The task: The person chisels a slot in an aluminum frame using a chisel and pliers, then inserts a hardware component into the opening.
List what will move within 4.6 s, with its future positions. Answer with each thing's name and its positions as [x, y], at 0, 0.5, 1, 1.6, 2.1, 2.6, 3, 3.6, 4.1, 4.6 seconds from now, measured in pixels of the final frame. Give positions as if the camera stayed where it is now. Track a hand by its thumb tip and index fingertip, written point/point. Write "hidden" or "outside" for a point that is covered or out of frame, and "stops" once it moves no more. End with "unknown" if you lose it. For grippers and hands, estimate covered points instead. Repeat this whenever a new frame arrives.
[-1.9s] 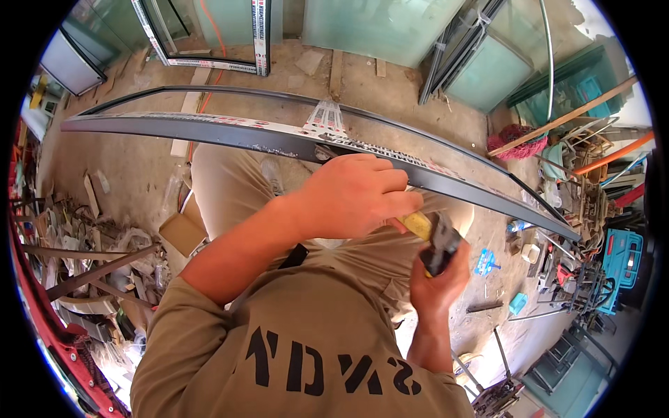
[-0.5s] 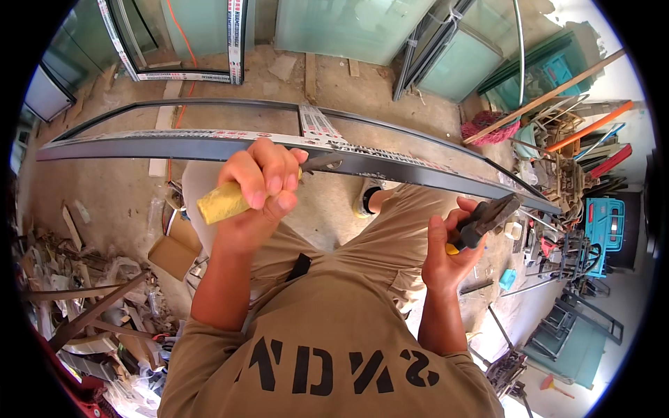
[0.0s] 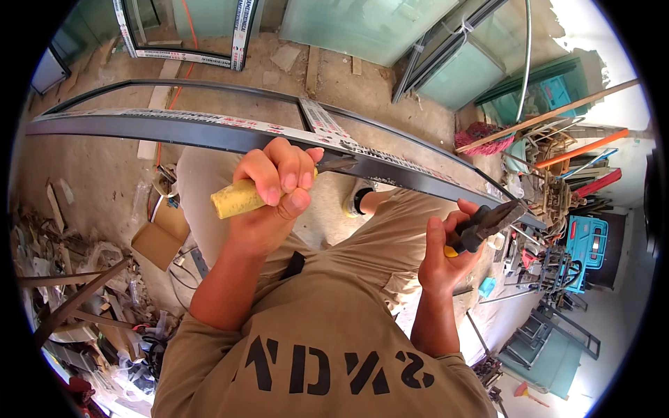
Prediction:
dark aluminum window frame: [322, 120] [322, 120] [326, 123] [331, 130] [327, 116] [346, 93] [337, 93] stops
yellow-handled chisel: [274, 186] [277, 176] [285, 155] [327, 61] [312, 23] outside outside outside outside outside
black and yellow pliers: [483, 227] [461, 209] [408, 175] [451, 143] [439, 117] [461, 77] [459, 83] [464, 69] stops
left hand: [312, 202]/[269, 201] [317, 199]/[277, 189] [317, 182]/[300, 147] [349, 76]/[342, 61] [341, 32]/[333, 25] outside outside outside outside outside
right hand: [430, 220]/[459, 204] [430, 201]/[454, 186] [418, 192]/[428, 166] [447, 166]/[464, 134] [440, 136]/[455, 108] [457, 103]/[465, 77] [448, 108]/[461, 85] [451, 89]/[462, 74] stops

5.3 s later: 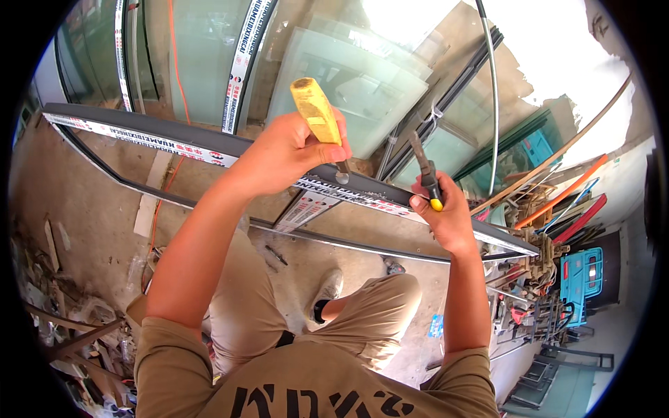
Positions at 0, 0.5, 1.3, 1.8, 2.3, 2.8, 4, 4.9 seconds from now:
dark aluminum window frame: [306, 209] [305, 211] [305, 211] [305, 211] [305, 211] [310, 212] [320, 212] [320, 212]
yellow-handled chisel: [323, 124] [329, 124] [334, 127] [329, 128] [322, 126] [299, 110] [396, 157] [398, 160]
black and yellow pliers: [428, 176] [416, 78] [354, 91] [342, 92] [355, 95] [431, 144] [441, 171] [443, 176]
left hand: [346, 153]/[343, 139] [349, 153]/[345, 142] [351, 154]/[350, 145] [348, 155]/[346, 146] [343, 151]/[341, 140] [329, 129]/[324, 117] [386, 182]/[384, 157] [390, 178]/[379, 161]
right hand: [411, 199]/[423, 182] [421, 145]/[443, 98] [438, 112]/[407, 47] [423, 112]/[390, 51] [420, 130]/[405, 67] [424, 173]/[441, 149] [424, 196]/[443, 178] [446, 208]/[467, 185]

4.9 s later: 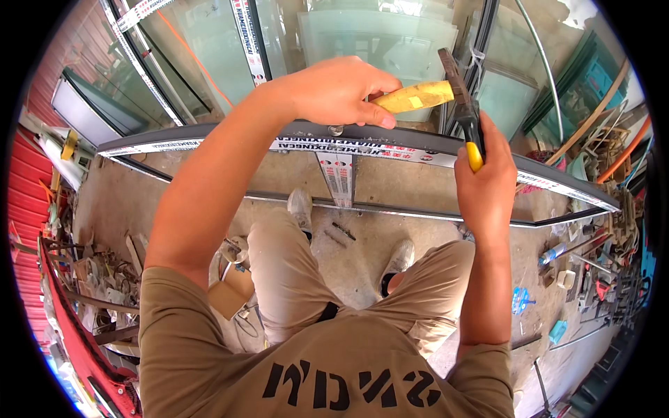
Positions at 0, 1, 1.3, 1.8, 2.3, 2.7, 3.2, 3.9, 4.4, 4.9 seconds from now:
yellow-handled chisel: [397, 102] [402, 105] [352, 35] [294, 52] [303, 73] [290, 86] [281, 87] [291, 86] [280, 96] [277, 95]
black and yellow pliers: [464, 110] [548, 124] [499, 86] [451, 79] [453, 86] stops
left hand: [392, 125]/[377, 109] [392, 127]/[381, 111] [363, 71]/[370, 62] [314, 62]/[320, 59] [329, 90]/[331, 82] [319, 100]/[319, 89] [306, 95]/[315, 88] [301, 97]/[312, 75] [293, 99]/[309, 99] [293, 102]/[307, 100]
right hand: [478, 149]/[498, 115] [502, 150]/[525, 126] [482, 118]/[504, 97] [444, 113]/[463, 92] [444, 116]/[465, 95] stops

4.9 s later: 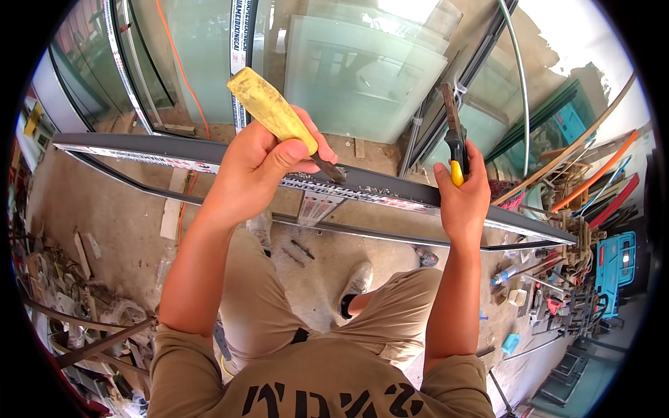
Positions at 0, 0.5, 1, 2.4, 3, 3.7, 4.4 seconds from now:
yellow-handled chisel: [284, 120] [286, 121] [286, 120] [303, 122] [301, 122] [290, 112] [287, 103]
black and yellow pliers: [454, 135] [454, 135] [454, 133] outside [315, 73] [446, 86] [454, 149]
left hand: [307, 135]/[315, 131] [307, 137]/[316, 130] [308, 137]/[317, 132] [326, 151]/[332, 139] [322, 147]/[327, 142] [296, 108]/[313, 120] [303, 112]/[316, 102]
right hand: [441, 165]/[463, 144] [440, 165]/[463, 145] [440, 164]/[463, 143] [400, 33]/outside [415, 106]/[354, 33] [461, 142]/[469, 82] [443, 193]/[465, 155]

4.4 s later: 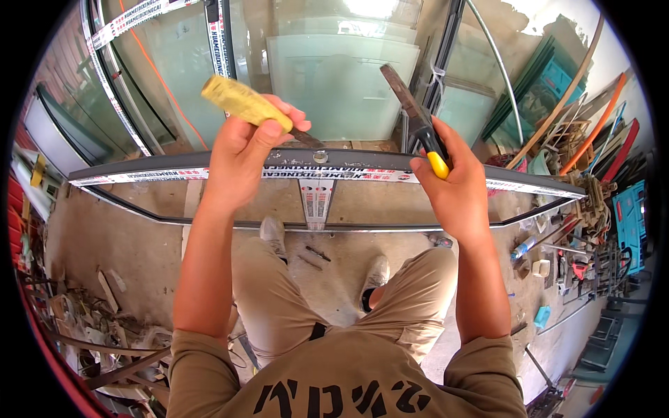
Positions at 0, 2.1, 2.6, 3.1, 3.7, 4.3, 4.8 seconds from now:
yellow-handled chisel: [261, 111] [374, 123] [379, 133] [370, 127] [378, 131] [363, 115] [359, 115]
black and yellow pliers: [418, 120] [427, 154] [482, 147] [505, 137] [539, 141] [502, 143] [454, 148]
left hand: [274, 115]/[286, 106] [378, 146]/[364, 134] [379, 157]/[367, 139] [372, 152]/[361, 140] [375, 155]/[366, 140] [360, 143]/[357, 126] [362, 141]/[355, 125]
right hand: [417, 162]/[431, 123] [423, 184]/[438, 152] [457, 168]/[468, 126] [477, 156]/[494, 118] [468, 173]/[488, 130] [470, 179]/[491, 149] [442, 187]/[462, 156]

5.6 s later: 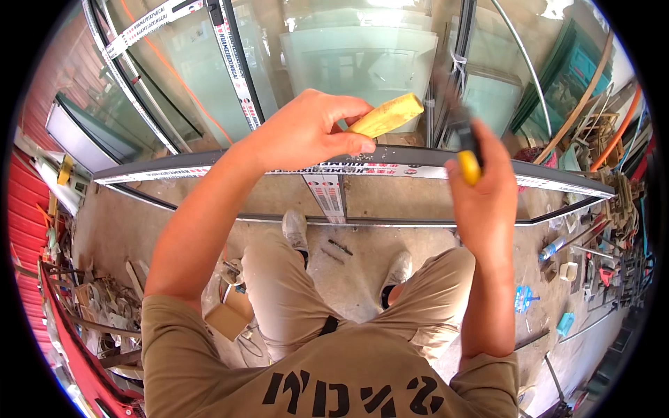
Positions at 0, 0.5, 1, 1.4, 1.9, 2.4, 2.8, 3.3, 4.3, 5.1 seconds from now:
dark aluminum window frame: [326, 196] [326, 196] [326, 196] [326, 196] [328, 197] [330, 192] [367, 180] [378, 187] [357, 188] [328, 194]
yellow-handled chisel: [374, 122] [378, 126] [370, 119] [379, 127] [265, 79] [199, 280] [236, 313] [244, 291] [212, 279] [309, 117]
black and yellow pliers: [460, 131] [462, 127] [457, 139] [457, 144] [489, 157] [530, 109] [510, 77] [537, 90] [517, 114] [459, 93]
small hardware component: hidden hidden hidden hidden hidden hidden hidden hidden [220, 272] [320, 130]
left hand: [375, 148]/[367, 134] [375, 148]/[365, 134] [370, 142]/[368, 123] [376, 149]/[375, 132] [266, 105]/[279, 89] [204, 271]/[209, 276] [242, 312]/[244, 313] [252, 291]/[246, 293] [210, 276]/[211, 267] [316, 140]/[310, 116]
right hand: [458, 165]/[480, 125] [460, 168]/[476, 127] [441, 180]/[461, 147] [437, 183]/[461, 149] [461, 188]/[488, 160] [508, 129]/[527, 122] [499, 99]/[516, 98] [514, 96]/[527, 102] [492, 109]/[520, 102] [448, 114]/[475, 102]

